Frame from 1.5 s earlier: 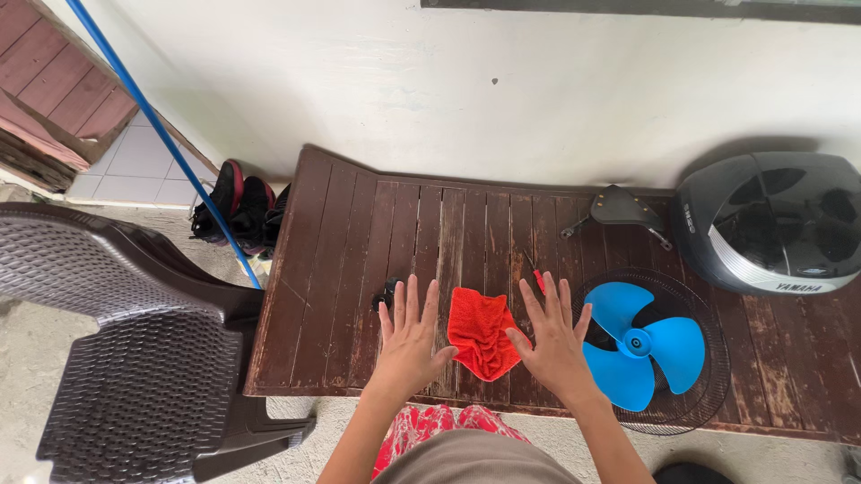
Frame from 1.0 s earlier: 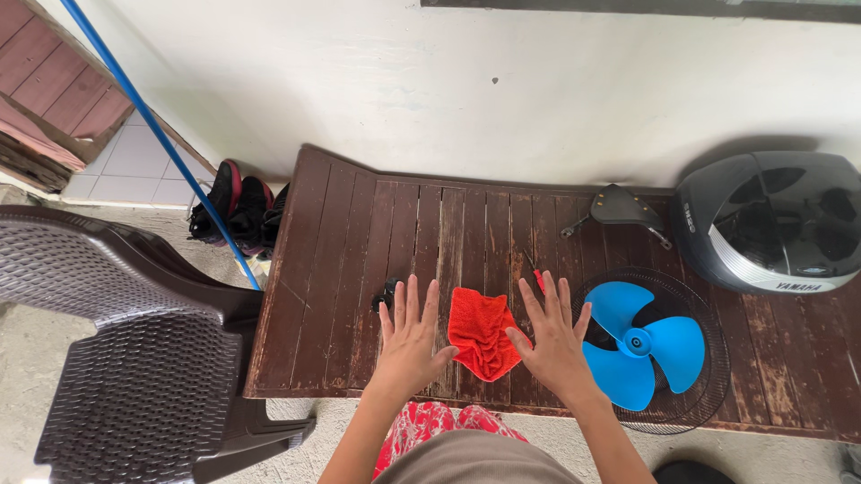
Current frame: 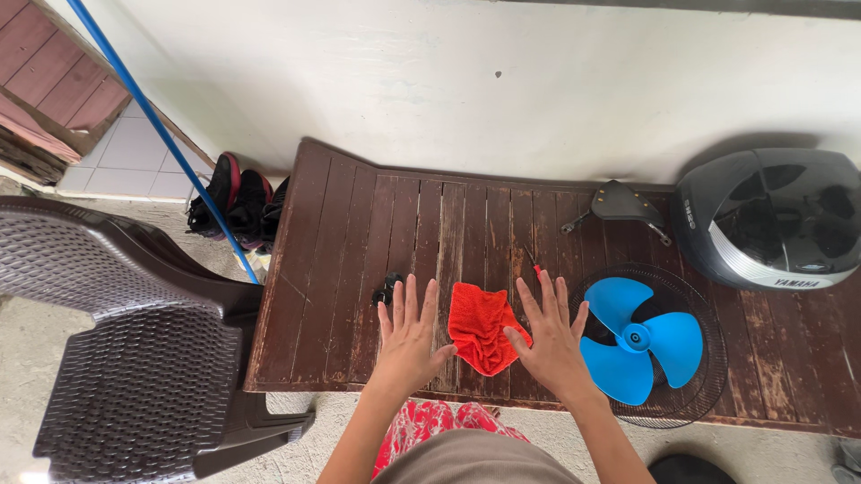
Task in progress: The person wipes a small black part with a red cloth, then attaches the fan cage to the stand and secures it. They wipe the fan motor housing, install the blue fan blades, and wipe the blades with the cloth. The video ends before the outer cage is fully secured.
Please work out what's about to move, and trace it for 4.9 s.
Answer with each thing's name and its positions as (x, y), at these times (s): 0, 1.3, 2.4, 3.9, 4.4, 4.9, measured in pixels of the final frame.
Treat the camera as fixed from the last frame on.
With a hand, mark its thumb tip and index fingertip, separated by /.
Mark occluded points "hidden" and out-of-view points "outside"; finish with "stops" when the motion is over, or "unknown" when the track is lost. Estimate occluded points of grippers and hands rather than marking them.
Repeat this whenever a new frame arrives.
red cloth: (484, 327) (484, 327) (484, 327) (545, 344) (546, 326) (569, 347)
black ring nut: (379, 296) (379, 296) (413, 309) (556, 357) (553, 338) (571, 348)
small black knob cap: (393, 281) (393, 281) (481, 329) (590, 387) (526, 386) hidden
left hand: (452, 351)/(428, 281) (392, 325)/(374, 302) (420, 319)/(413, 301) (570, 342)/(567, 346) (565, 321)/(563, 323) (588, 332)/(586, 336)
right hand: (505, 331)/(521, 282) (407, 305)/(403, 296) (474, 320)/(489, 326) (597, 385)/(589, 383) (535, 388)/(537, 391) (576, 380)/(549, 376)

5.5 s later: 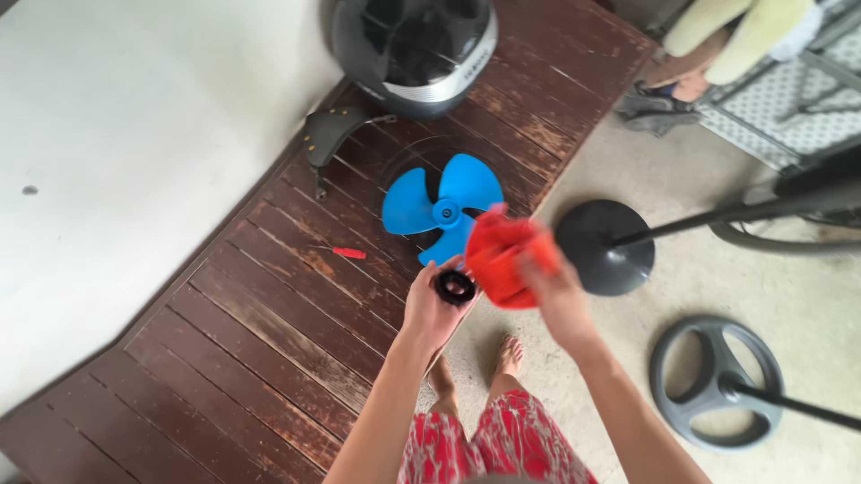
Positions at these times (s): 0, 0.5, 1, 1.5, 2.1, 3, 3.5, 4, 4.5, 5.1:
red cloth: (507, 258) (571, 304) (631, 274) (583, 273) (586, 288) (599, 318) (649, 301) (605, 321) (629, 301) (506, 300)
black ring nut: (455, 286) (565, 303) (554, 288) hidden hidden hidden (591, 328) (580, 309) (571, 293) hidden
left hand: (431, 260)/(460, 255) (533, 274)/(555, 286) (561, 291)/(558, 254) (557, 259)/(607, 251) (557, 278)/(600, 271) (617, 348)/(618, 301) (562, 284)/(611, 328) (576, 286)/(596, 333) (544, 279)/(583, 293) (477, 296)/(500, 286)
right hand: (521, 258)/(515, 240) (580, 284)/(582, 270) (683, 263)/(654, 243) (593, 302)/(591, 268) (587, 302)/(608, 276) (597, 323)/(606, 291) (674, 269)/(653, 248) (611, 323)/(602, 287) (633, 308)/(629, 259) (500, 290)/(501, 294)

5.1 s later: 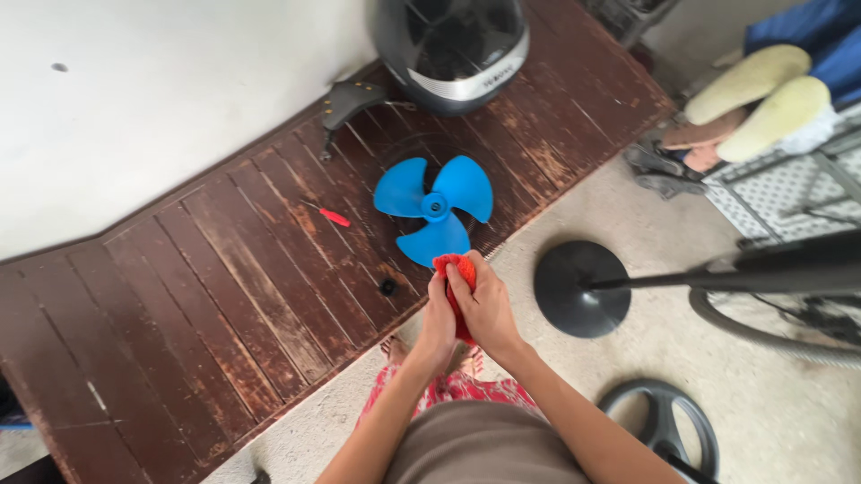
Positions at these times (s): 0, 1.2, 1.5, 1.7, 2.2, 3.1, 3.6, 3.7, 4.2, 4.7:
red cloth: (456, 280) (360, 282) stops
black ring nut: hidden (408, 234) (422, 229) (419, 230) (357, 258) (390, 243) (442, 230) (449, 229) (496, 235) (654, 243)
blue fan blades: (435, 207) (437, 201) (434, 200) (427, 197) (312, 227) (305, 229) stops
black wire fan cage: (439, 208) (439, 208) (439, 208) (439, 208) (439, 208) (439, 208) (437, 210) (435, 208) (437, 202) (501, 215)
left hand: (436, 276)/(462, 275) (394, 223)/(412, 226) (413, 218)/(426, 221) (411, 217)/(423, 222) (345, 248)/(359, 251) (379, 233)/(385, 239) (388, 253)/(387, 259) (380, 252)/(385, 257) (362, 210)/(364, 218) (399, 148)/(408, 157)
right hand: (453, 268)/(454, 274) (467, 245)/(481, 232) (464, 239)/(464, 239) (459, 240)/(458, 238) (366, 252)/(366, 251) (389, 229)/(381, 231) (450, 221)/(440, 218) (458, 215)/(450, 218) (495, 217)/(494, 214) (633, 226)/(660, 224)

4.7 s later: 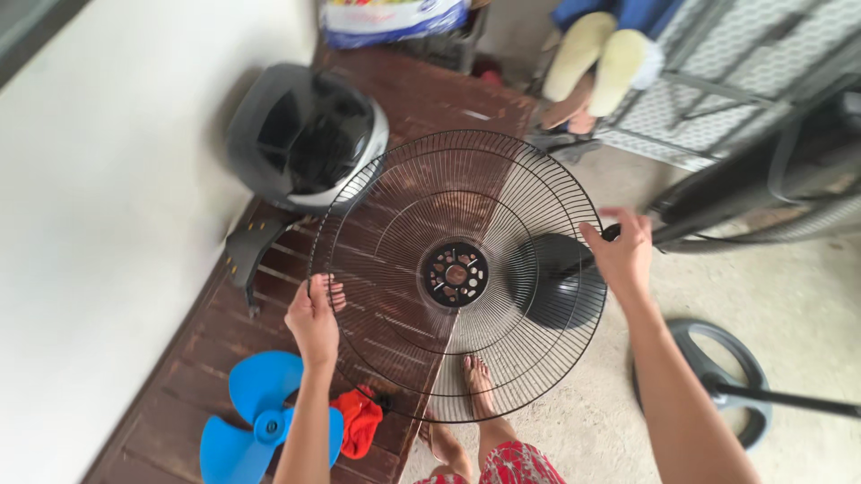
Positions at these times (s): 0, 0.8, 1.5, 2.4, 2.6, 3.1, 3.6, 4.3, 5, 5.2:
black ring nut: (611, 233) (769, 324) outside outside outside outside outside outside outside outside
black wire fan cage: (455, 273) (529, 257) (682, 233) (755, 199) (761, 201) (778, 184) (796, 187) (813, 178) (790, 169) (808, 169)
left hand: (316, 278)/(331, 279) (381, 258)/(399, 258) (491, 190)/(486, 195) (544, 135)/(575, 145) (546, 147)/(571, 148) (578, 126)/(587, 128) (610, 128)/(597, 231) outside (858, 151)/(855, 188) outside/(859, 186)
right hand: (582, 227)/(604, 212) (738, 298)/(733, 285) outside outside outside outside outside outside outside outside

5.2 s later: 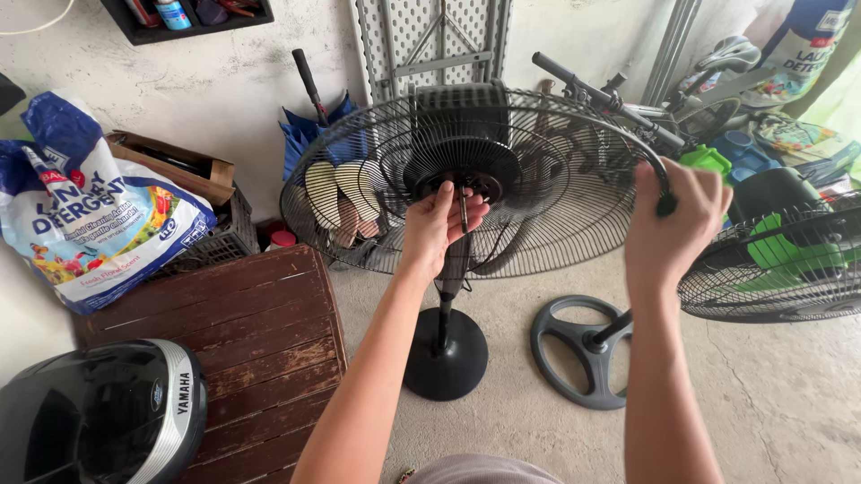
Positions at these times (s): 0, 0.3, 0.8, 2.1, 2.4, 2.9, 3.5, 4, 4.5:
black ring nut: (666, 204) (662, 170) (668, 168) (640, 200) (515, 214) (514, 190) (691, 166) (543, 215) (487, 208)
black wire fan cage: (464, 186) (467, 183) (463, 182) (462, 177) (463, 175) (463, 176) (452, 180) (388, 161) (391, 172)
left hand: (447, 181)/(469, 193) (445, 183)/(457, 202) (443, 183)/(453, 197) (449, 178)/(474, 191) (453, 176)/(475, 191) (456, 180)/(474, 193) (447, 182)/(464, 198) (396, 157)/(412, 183) (398, 165)/(408, 183)
right hand: (639, 167)/(654, 166) (635, 139)/(641, 139) (641, 135)/(648, 133) (607, 163)/(647, 181) (490, 192)/(489, 173) (483, 176)/(497, 167) (648, 130)/(642, 134) (505, 210)/(494, 200) (460, 203)/(459, 199)

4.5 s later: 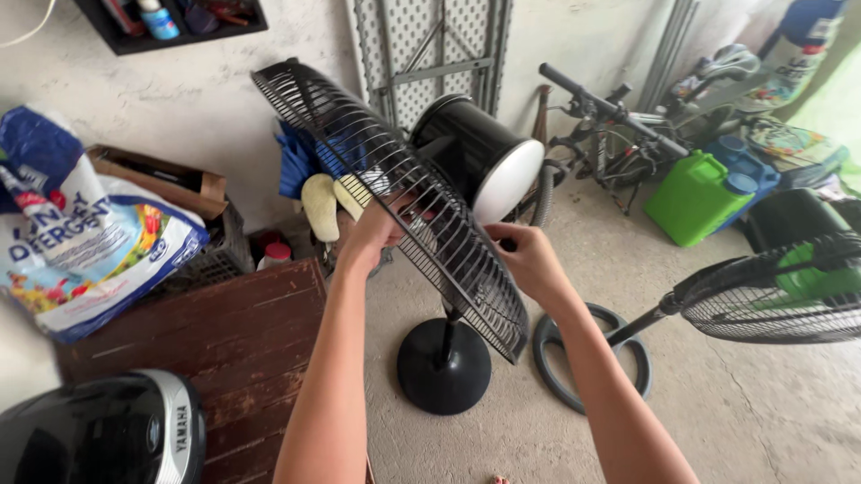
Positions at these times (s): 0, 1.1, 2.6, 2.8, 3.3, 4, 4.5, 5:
black ring nut: (507, 243) (552, 195) (531, 378) (549, 361) (681, 235) (692, 189) (691, 197) (596, 257)
black wire fan cage: (401, 202) (436, 220) (450, 211) (461, 212) (460, 212) (478, 203) (478, 206) (475, 210)
black power cord: hidden (427, 283) (491, 379) (500, 344) (497, 367) stops
left hand: (408, 194)/(419, 213) (431, 214)/(448, 235) (444, 212)/(463, 231) (455, 212)/(476, 229) (452, 213)/(473, 228) (455, 211)/(467, 237) (454, 214)/(475, 233) (458, 217)/(477, 225)
right hand: (479, 239)/(475, 233) (536, 154)/(532, 169) (511, 350)/(510, 347) (516, 331)/(508, 327) (618, 202)/(680, 180) (654, 154)/(661, 163) (658, 159)/(664, 161) (569, 236)/(578, 235)

